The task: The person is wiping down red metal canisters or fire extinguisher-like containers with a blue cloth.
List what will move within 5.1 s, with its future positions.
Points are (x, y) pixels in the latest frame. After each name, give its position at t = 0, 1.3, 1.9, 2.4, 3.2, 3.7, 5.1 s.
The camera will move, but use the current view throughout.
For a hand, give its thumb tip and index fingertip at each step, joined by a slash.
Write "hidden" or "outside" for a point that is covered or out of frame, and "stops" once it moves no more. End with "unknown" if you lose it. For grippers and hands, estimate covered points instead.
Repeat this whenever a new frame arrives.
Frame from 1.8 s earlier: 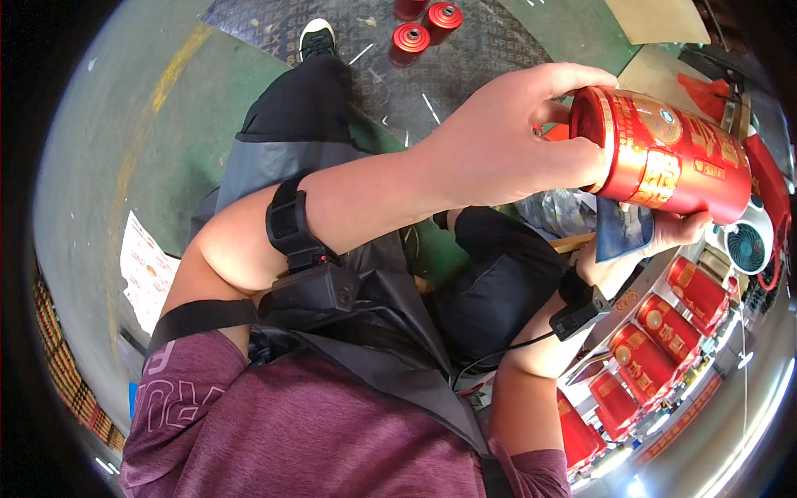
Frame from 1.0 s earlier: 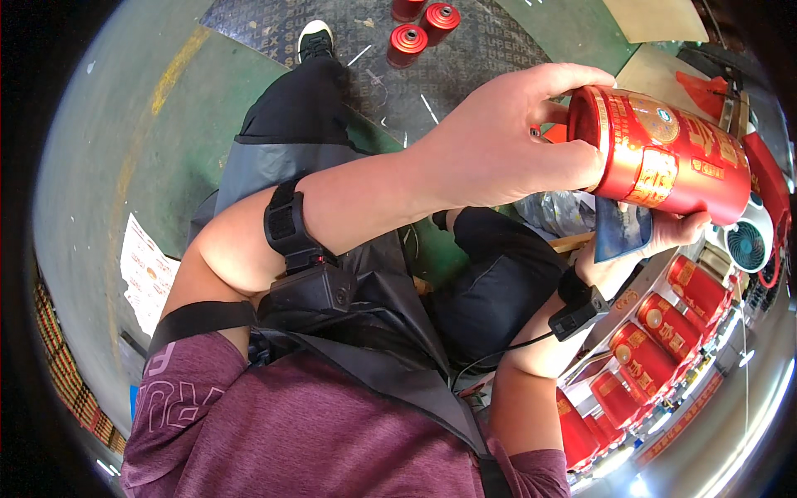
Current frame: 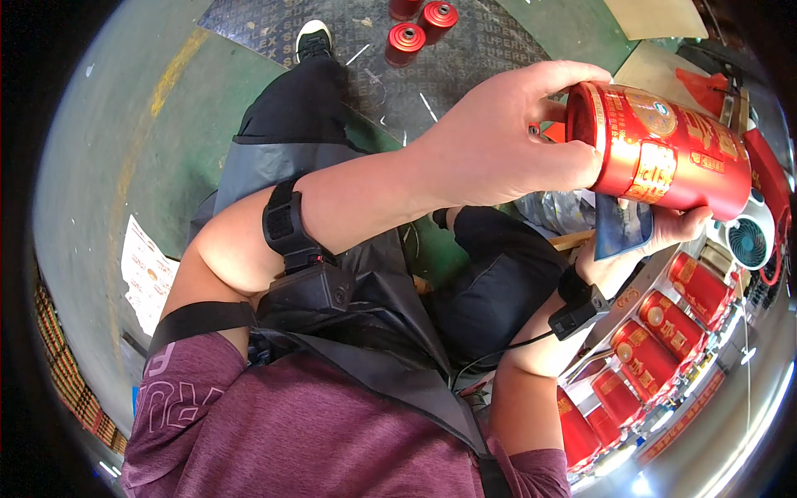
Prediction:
left hand: (588, 163)/(610, 86) (591, 160)/(609, 89) (585, 162)/(604, 87) (588, 166)/(607, 86) (592, 183)/(614, 81) (596, 179)/(625, 90) (593, 190)/(639, 93)
right hand: (713, 218)/(691, 145) (712, 214)/(687, 141) (711, 200)/(686, 139) (714, 212)/(686, 140) (719, 235)/(692, 148) stops

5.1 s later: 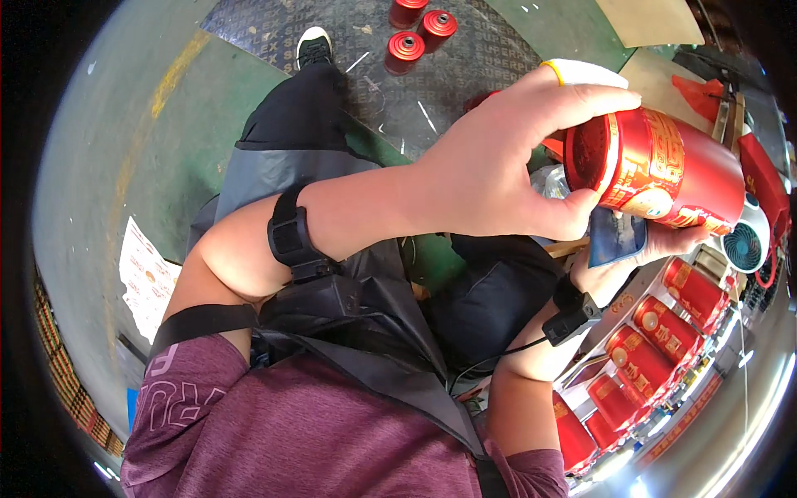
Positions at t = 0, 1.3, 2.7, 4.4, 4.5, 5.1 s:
left hand: (585, 198)/(630, 104) (582, 195)/(609, 101) (582, 201)/(612, 110) (590, 177)/(605, 97) (589, 165)/(605, 99) (582, 174)/(614, 99)
right hand: (712, 239)/(686, 162) (710, 239)/(689, 167) (709, 251)/(685, 144) (695, 285)/(695, 178) (693, 285)/(688, 177) (694, 266)/(686, 160)

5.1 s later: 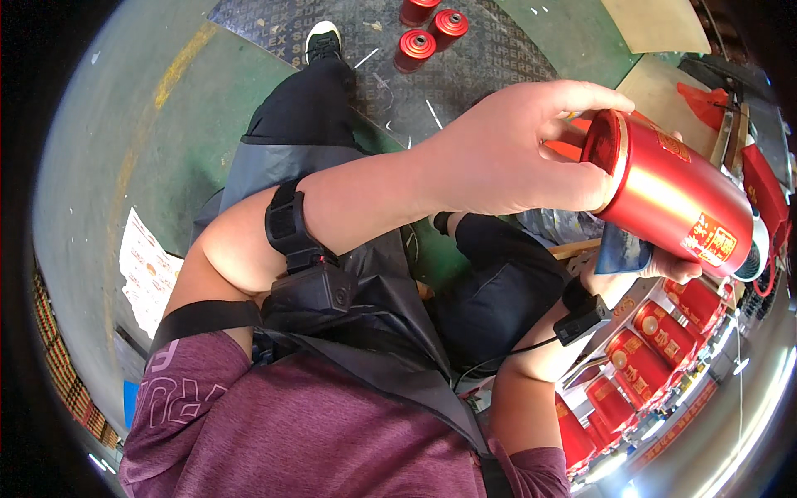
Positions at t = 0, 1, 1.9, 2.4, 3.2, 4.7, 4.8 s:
red metal canister with gold print: (669, 189) (664, 196) (659, 173) (664, 176) (665, 182) (659, 183) (659, 187)
left hand: (599, 183)/(631, 113) (610, 183)/(622, 132) (597, 207)/(634, 118) (596, 207)/(624, 104) (596, 215)/(638, 120) (589, 185)/(610, 111) (590, 194)/(610, 115)

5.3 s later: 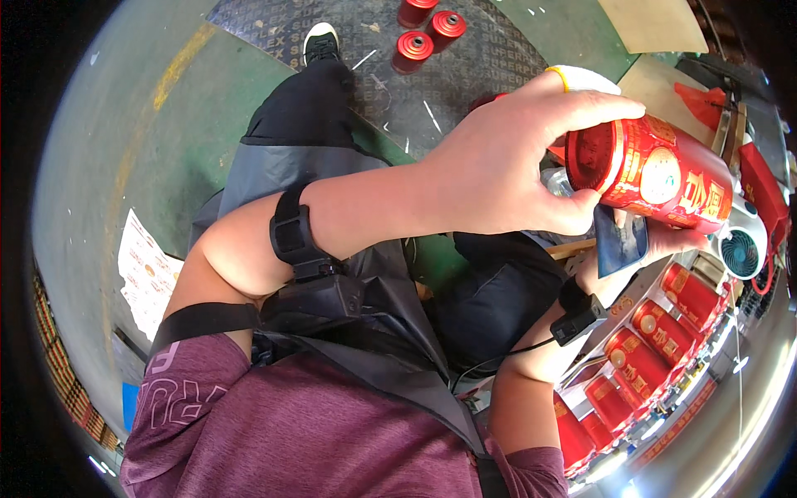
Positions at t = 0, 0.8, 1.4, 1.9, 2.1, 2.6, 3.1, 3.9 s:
red metal canister with gold print: (650, 169) (653, 171) (654, 173) (651, 184) (649, 184) (650, 187) (653, 202) (649, 173)
blue cloth: (620, 240) (622, 246) (621, 244) (618, 249) (615, 248) (615, 249) (614, 261) (620, 242)
left hand: (589, 197)/(633, 116) (589, 206)/(612, 117) (600, 191)/(617, 102) (596, 169)/(612, 119) (591, 166)/(610, 121) (578, 165)/(623, 116) (591, 195)/(606, 150) (590, 212)/(609, 117)
right hand: (708, 249)/(687, 172) (705, 259)/(686, 166) (699, 253)/(685, 177) (696, 266)/(682, 154) (696, 267)/(679, 141) (692, 269)/(692, 158) (687, 295)/(712, 187) (708, 237)/(686, 169)

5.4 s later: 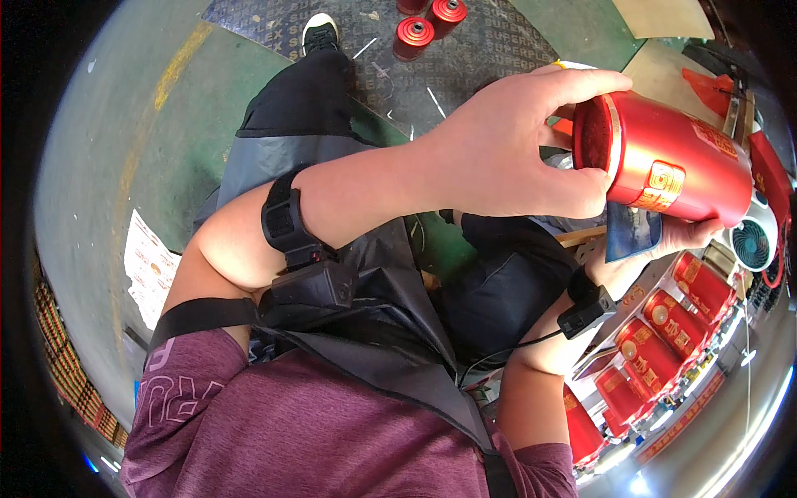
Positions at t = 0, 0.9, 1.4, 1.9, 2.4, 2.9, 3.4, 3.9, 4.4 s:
red metal canister with gold print: (664, 158) (666, 160) (673, 177) stops
left hand: (603, 186)/(617, 96) (605, 176)/(619, 93) (609, 192)/(636, 105) (610, 172)/(636, 104) (615, 187)/(627, 101) (606, 214)/(609, 112) (615, 189)/(621, 116) (607, 177)/(624, 127) (605, 179)/(628, 128)
right hand: (728, 226)/(704, 155) (723, 237)/(703, 160) (722, 255)/(702, 146) (727, 244)/(701, 141) (719, 255)/(698, 140) (718, 262)/(709, 148) (730, 249)/(710, 152) (723, 265)/(705, 142) (725, 266)/(708, 141)

